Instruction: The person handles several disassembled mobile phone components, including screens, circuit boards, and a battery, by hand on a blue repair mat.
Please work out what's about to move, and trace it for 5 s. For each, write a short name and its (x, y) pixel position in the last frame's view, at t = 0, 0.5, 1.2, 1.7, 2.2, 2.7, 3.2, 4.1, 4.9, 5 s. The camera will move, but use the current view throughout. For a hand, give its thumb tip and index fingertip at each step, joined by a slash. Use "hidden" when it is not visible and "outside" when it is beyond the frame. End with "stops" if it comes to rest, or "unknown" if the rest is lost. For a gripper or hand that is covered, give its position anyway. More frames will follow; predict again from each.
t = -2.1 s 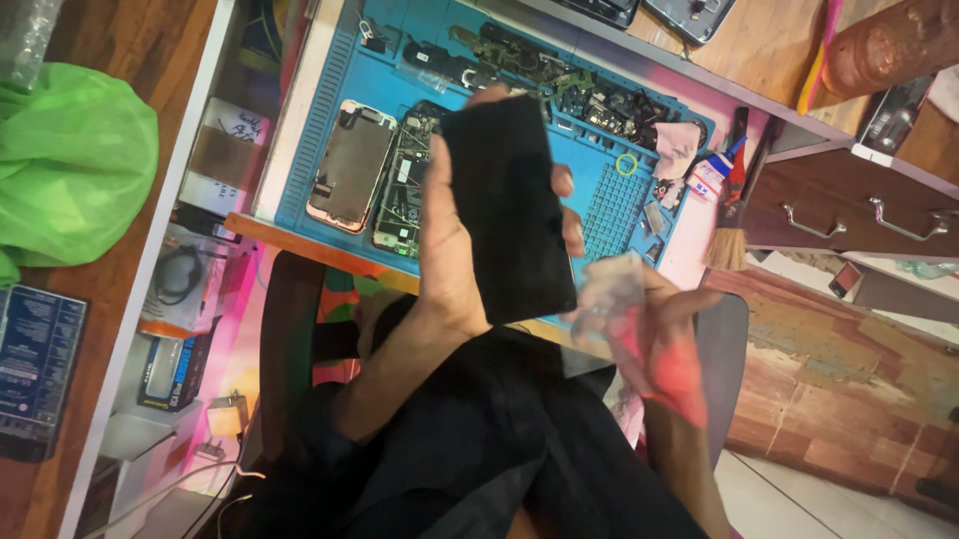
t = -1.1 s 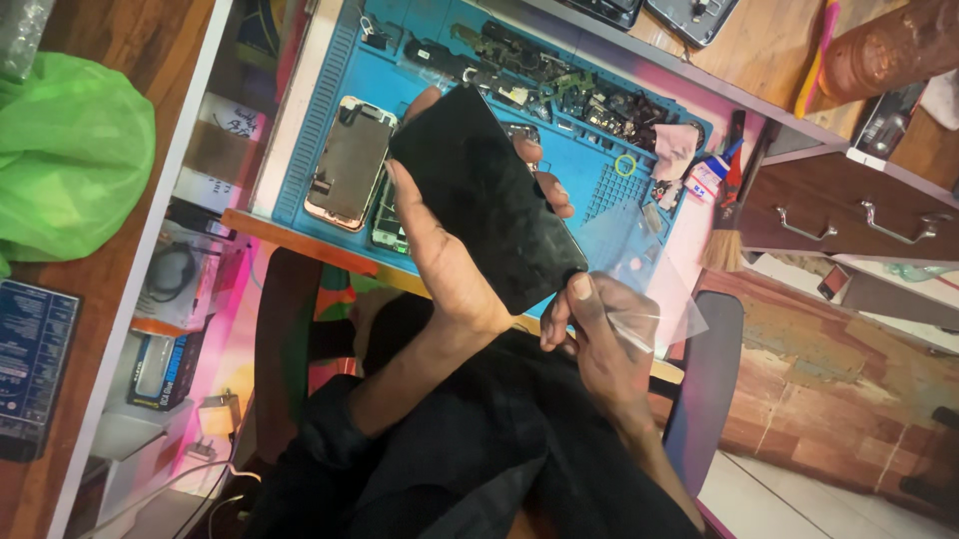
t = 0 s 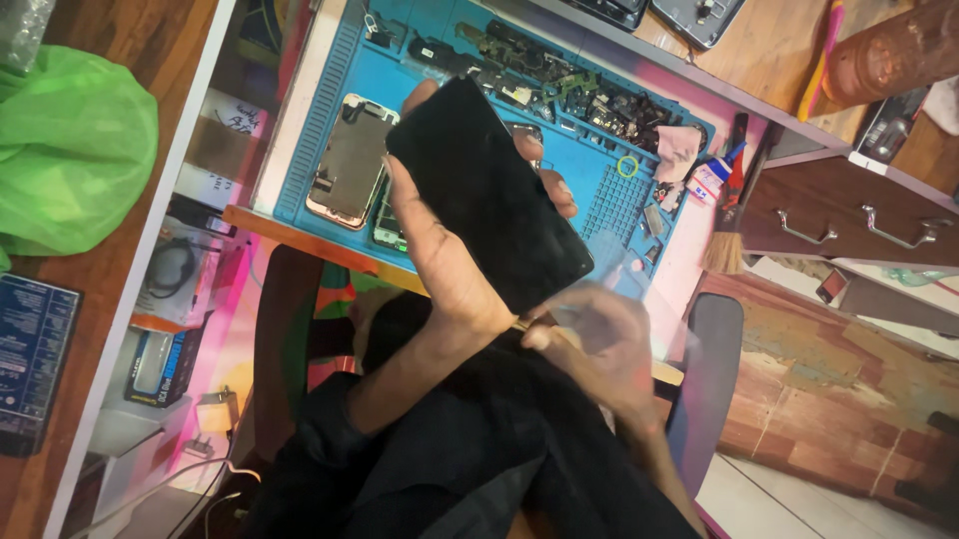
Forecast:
black smartphone: (489, 196) (509, 202) (529, 218) (542, 229) (542, 226) (545, 232) (543, 234) (555, 250) stops
clear plastic sheet: (602, 299) (593, 332) (582, 334) (593, 314) (594, 340) (589, 342) (586, 354) (595, 350) (595, 336) (595, 340)
left hand: (384, 161)/(440, 95) (413, 147)/(498, 106) (452, 142)/(552, 113) (473, 149)/(556, 127) (468, 147)/(556, 115) (477, 153)/(587, 153) (471, 145)/(561, 128) (506, 156)/(589, 155) (493, 156)/(595, 154) (499, 158)/(598, 160)
right hand: (539, 325)/(543, 315) (625, 276)/(604, 268) (598, 288)/(591, 281) (615, 277)/(610, 255) (604, 289)/(603, 274) (604, 295)/(602, 280) (594, 302)/(591, 289) (609, 284)/(610, 267) (600, 284)/(595, 271) (597, 282)/(591, 269)

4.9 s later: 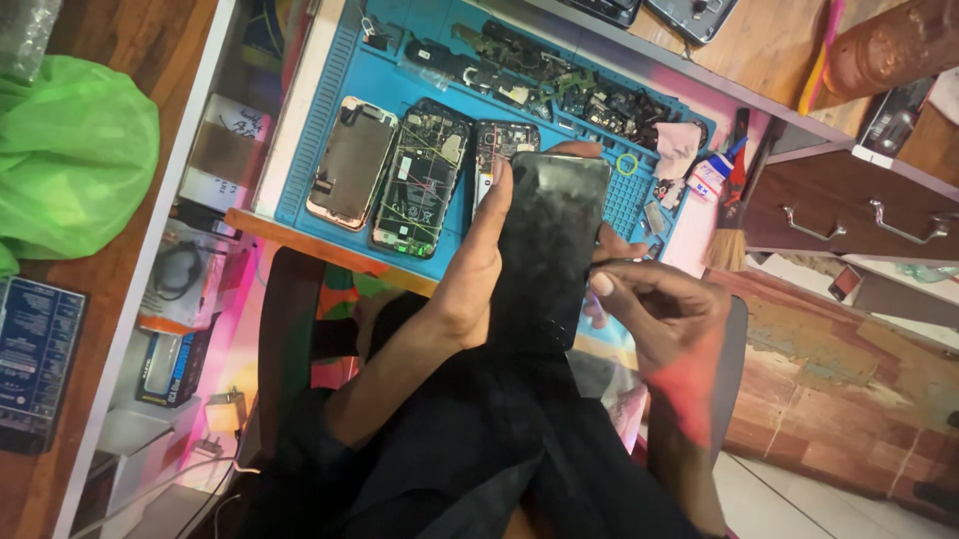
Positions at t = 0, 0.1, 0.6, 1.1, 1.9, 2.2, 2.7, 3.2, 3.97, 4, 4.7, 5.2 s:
black smartphone: (545, 252) (546, 255) (548, 267) (531, 263) (533, 277) (533, 280) (532, 270) (528, 277) (531, 271) (530, 269) (520, 262) (520, 270)
clear plastic sheet: (596, 338) (596, 342) (594, 350) (591, 332) (588, 350) (588, 334) (592, 314) (587, 320) (605, 299) (605, 295) (582, 300) (578, 303)
left hand: (490, 160)/(592, 156) (495, 161)/(595, 162) (507, 175)/(594, 193) (481, 169)/(567, 169) (490, 190)/(568, 200) (484, 198)/(564, 207) (483, 177)/(581, 170) (468, 188)/(569, 201) (471, 176)/(567, 183) (472, 175)/(568, 181) (459, 152)/(588, 164) (459, 159)/(571, 181)
right hand: (600, 286)/(596, 273) (598, 283)/(591, 271) (606, 282)/(601, 254) (591, 283)/(589, 270) (596, 288)/(593, 265) (602, 275)/(592, 258) (595, 268)/(591, 253) (591, 267)/(592, 249) (592, 265)/(593, 245) (591, 265)/(593, 245) (582, 242)/(582, 224) (583, 234)/(584, 217)

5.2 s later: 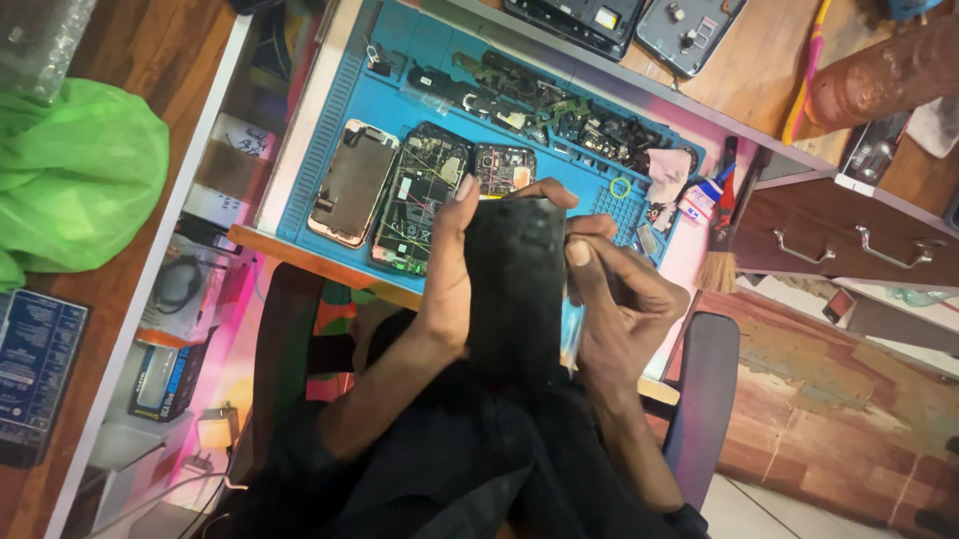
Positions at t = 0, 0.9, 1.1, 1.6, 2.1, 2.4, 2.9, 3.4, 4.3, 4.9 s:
black smartphone: (515, 284) (518, 289) (516, 294) (517, 284) (493, 236) (512, 231) (521, 270) (518, 272) (544, 252) (520, 274)
clear plastic sheet: (571, 317) (583, 320) (577, 318) (587, 302) (584, 313) (571, 320) (567, 346) (570, 349) (587, 334) (596, 341)
left hand: (457, 178)/(564, 200) (453, 182)/(566, 205) (451, 188)/(561, 213) (446, 160)/(559, 178) (390, 141)/(501, 123) (446, 146)/(513, 126) (534, 266)/(530, 145) (523, 281)/(527, 151) (541, 319)/(560, 217) (514, 348)/(543, 243)
right hand: (576, 250)/(577, 234) (583, 259)/(583, 241) (581, 254)/(583, 237) (580, 241)/(581, 232) (530, 307)/(568, 233) (510, 318)/(549, 220) (536, 326)/(560, 224) (544, 338)/(558, 232) (545, 353)/(585, 224) (541, 377)/(579, 240)

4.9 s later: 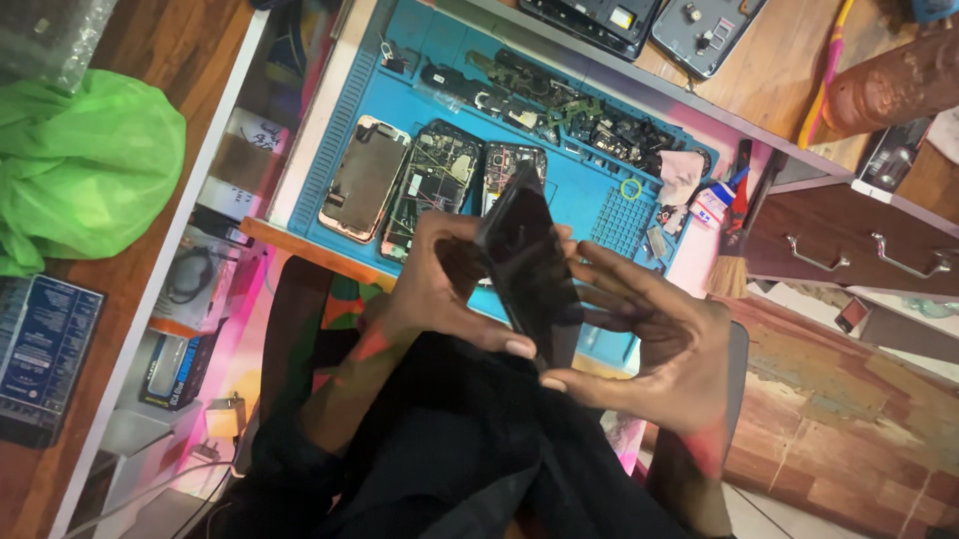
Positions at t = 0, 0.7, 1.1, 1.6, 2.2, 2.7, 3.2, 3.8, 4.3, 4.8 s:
black smartphone: (530, 273) (531, 263) (512, 258) (511, 252) (541, 255) (540, 244) (537, 253) (546, 266) (547, 268) (554, 278)
clear plastic sheet: (605, 341) (599, 344) (609, 337) (599, 341) (580, 364) hidden hidden hidden hidden hidden
left hand: (523, 347)/(554, 242) (522, 345)/(552, 245) (514, 330)/(530, 191) (480, 306)/(538, 190) (506, 297)/(572, 212) (504, 309)/(501, 153) (570, 326)/(512, 150) (581, 341)/(538, 179) (583, 330)/(545, 191) (598, 352)/(557, 202)
right hand: (549, 377)/(591, 239) (535, 381)/(587, 245) (613, 304)/(632, 217) (599, 312)/(606, 266) (604, 269)/(630, 254) (608, 276)/(634, 266) (587, 291)/(611, 236) (589, 268)/(607, 255) (586, 272)/(605, 257) (593, 270)/(613, 262)

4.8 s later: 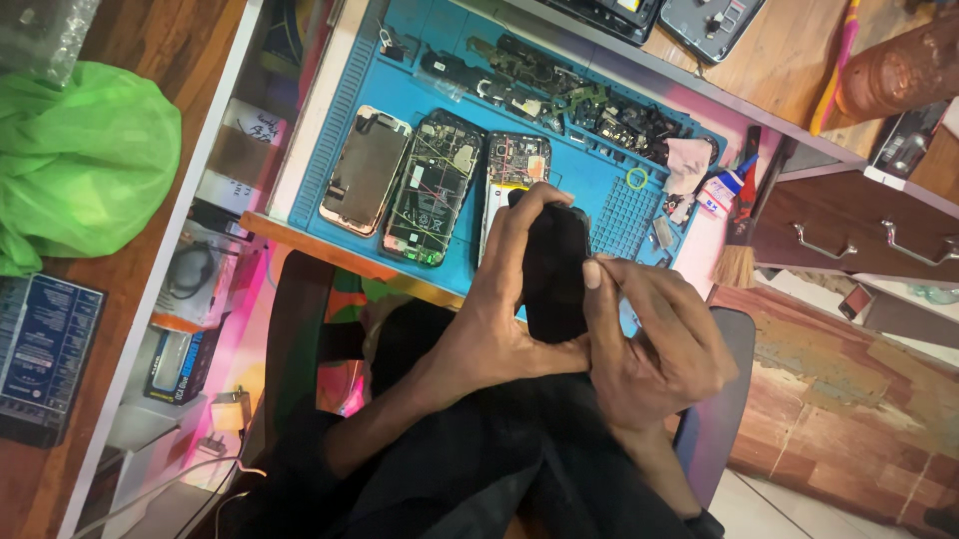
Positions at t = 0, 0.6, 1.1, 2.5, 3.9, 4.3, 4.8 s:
black smartphone: (554, 273) (557, 276) (556, 274) (541, 252) (562, 265) (561, 266) (569, 255)
left hand: (599, 348)/(558, 195) (602, 344)/(553, 203) (596, 348)/(547, 205) (568, 302)/(500, 151) (569, 337)/(542, 159) (560, 337)/(547, 151) (569, 288)/(561, 171)
right hand: (595, 265)/(615, 257) (608, 261)/(623, 250) (616, 261)/(629, 249) (616, 285)/(557, 232) (582, 348)/(586, 228) (588, 349)/(591, 225) (579, 333)/(596, 224)

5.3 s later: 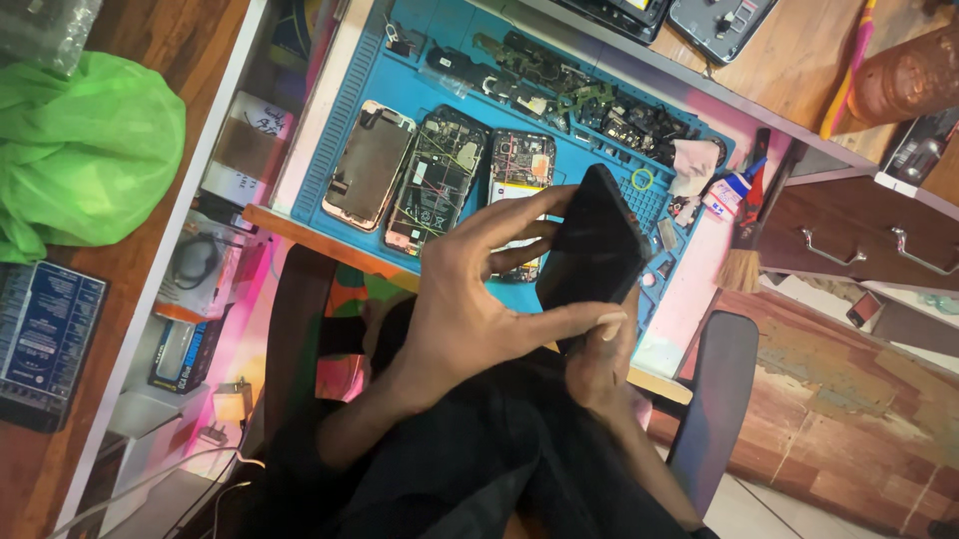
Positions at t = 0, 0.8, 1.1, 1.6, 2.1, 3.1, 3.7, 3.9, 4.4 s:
black smartphone: (593, 255) (605, 271) (583, 255) (558, 213) (564, 210) (562, 223) (557, 225) (556, 225) (548, 238)
left hand: (609, 313)/(576, 185) (551, 226)/(593, 140) (522, 203)/(594, 126) (528, 202)/(548, 107) (531, 194)/(557, 131) (517, 195)/(545, 137) (512, 194)/(553, 145) (510, 193)/(552, 147) (569, 218)/(579, 133)
right hand: (612, 341)/(612, 272) (658, 265)/(572, 235) (640, 254)/(552, 247) (558, 289)/(595, 212) (534, 286)/(588, 204) (538, 301)/(592, 218) (533, 305)/(592, 221) (533, 304)/(593, 219) (566, 302)/(588, 203)

